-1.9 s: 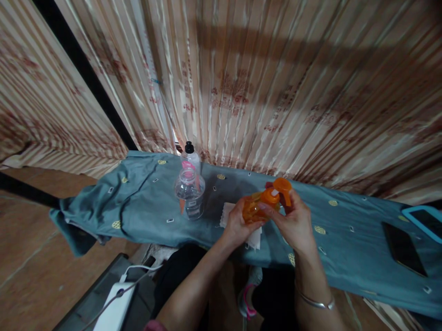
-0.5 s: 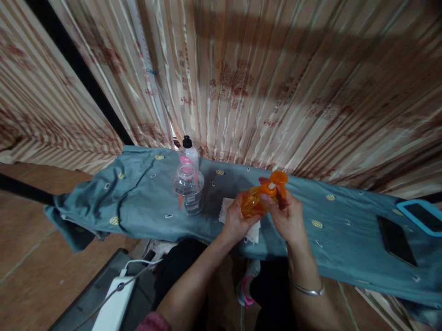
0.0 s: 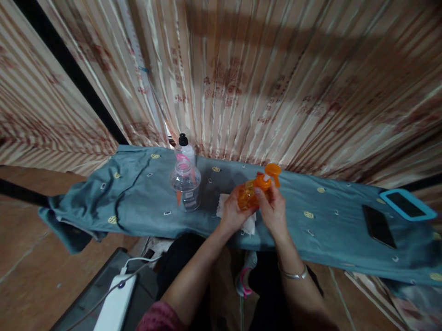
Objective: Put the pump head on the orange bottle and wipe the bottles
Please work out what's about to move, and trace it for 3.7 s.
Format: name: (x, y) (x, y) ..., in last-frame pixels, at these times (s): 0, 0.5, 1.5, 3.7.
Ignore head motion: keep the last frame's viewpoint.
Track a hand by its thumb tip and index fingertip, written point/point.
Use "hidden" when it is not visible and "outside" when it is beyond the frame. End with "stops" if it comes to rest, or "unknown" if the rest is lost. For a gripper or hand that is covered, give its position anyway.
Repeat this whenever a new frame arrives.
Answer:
white wiping cloth: (236, 215) (242, 221) (276, 206) (257, 214)
right hand: (255, 189)/(256, 179) (249, 205)/(252, 198) (280, 194)/(281, 192) (259, 204)/(245, 206)

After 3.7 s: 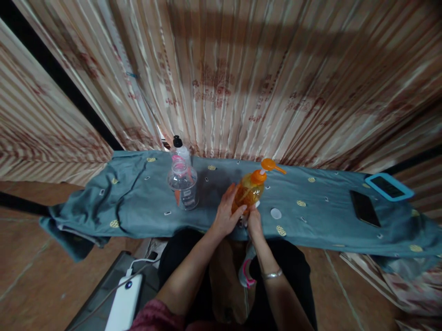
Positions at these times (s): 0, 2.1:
left hand: (243, 207)/(238, 186) (255, 206)/(237, 180)
right hand: (253, 197)/(241, 200) (254, 173)/(244, 180)

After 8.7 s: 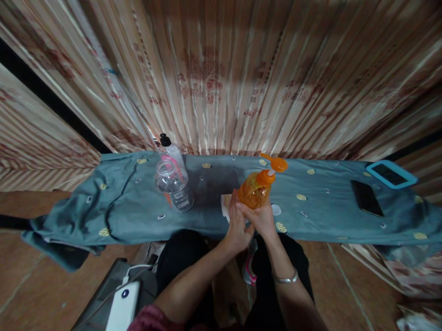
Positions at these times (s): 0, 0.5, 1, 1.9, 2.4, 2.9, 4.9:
orange pump bottle: (255, 188) (254, 195) (260, 190) (265, 157) (271, 156) (269, 155) (273, 158)
white wiping cloth: (227, 206) (227, 206) (227, 206) (227, 206) (227, 206) (227, 206) (241, 210)
left hand: (255, 221)/(240, 193) (260, 216)/(238, 188) (255, 220)/(237, 191) (252, 223)/(254, 211) (253, 224)/(254, 210) (252, 222)/(251, 209) (230, 213)/(229, 203)

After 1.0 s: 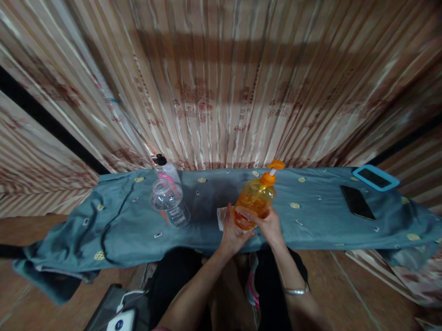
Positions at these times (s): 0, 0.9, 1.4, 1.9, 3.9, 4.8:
orange pump bottle: (254, 201) (257, 169) (262, 167) (261, 167) (264, 170) (264, 169)
white wiping cloth: (222, 218) (222, 218) (222, 218) (222, 218) (238, 222) (244, 224)
left hand: (252, 232)/(233, 204) (250, 236)/(251, 222) (251, 236)/(251, 222) (250, 234)/(248, 220) (227, 227)/(226, 217) (235, 218)/(230, 198)
right hand: (245, 209)/(253, 203) (252, 179)/(251, 171) (257, 179)/(255, 171) (257, 198)/(260, 190) (255, 194)/(263, 183) (224, 214)/(227, 200)

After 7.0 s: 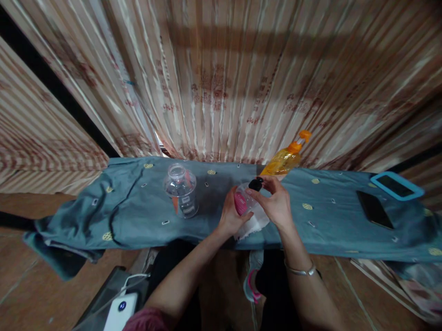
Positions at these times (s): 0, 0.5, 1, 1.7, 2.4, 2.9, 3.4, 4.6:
small clear bottle with pink label: (243, 199) (242, 200) (243, 201) (244, 201) (244, 200) (245, 200) (247, 200) (228, 187)
black bottle cap: (256, 184) (255, 184) (255, 187) (256, 186) (256, 185) (261, 184) (268, 187) (270, 207)
left hand: (252, 213)/(237, 187) (251, 215)/(239, 191) (250, 215)/(239, 191) (251, 215)/(239, 191) (251, 215)/(239, 191) (252, 216)/(240, 191) (251, 216)/(239, 191) (237, 201)/(222, 181)
right hand: (246, 190)/(255, 179) (249, 191)/(245, 180) (255, 192)/(259, 178) (256, 192)/(258, 179) (252, 194)/(255, 179) (251, 194)/(254, 183) (261, 188)/(263, 189) (229, 224)/(231, 219)

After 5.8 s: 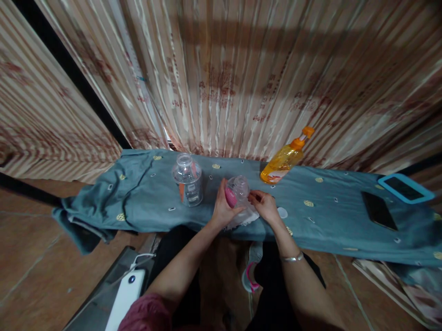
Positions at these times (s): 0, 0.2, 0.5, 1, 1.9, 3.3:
small clear bottle with pink label: (236, 192) (235, 194) (234, 194) (234, 194) hidden (247, 193)
large clear water bottle: (189, 180) (189, 180) (189, 180) (186, 183) (303, 212) (286, 222)
left hand: (246, 208)/(226, 178) (244, 214)/(224, 184) (207, 207)/(175, 188) (198, 192)/(183, 182) unknown
right hand: (246, 195)/(246, 196) (244, 195)/(245, 197) (254, 190)/(254, 192) (271, 211)/(268, 208) (320, 232)/(289, 218) (311, 235)/(304, 227)

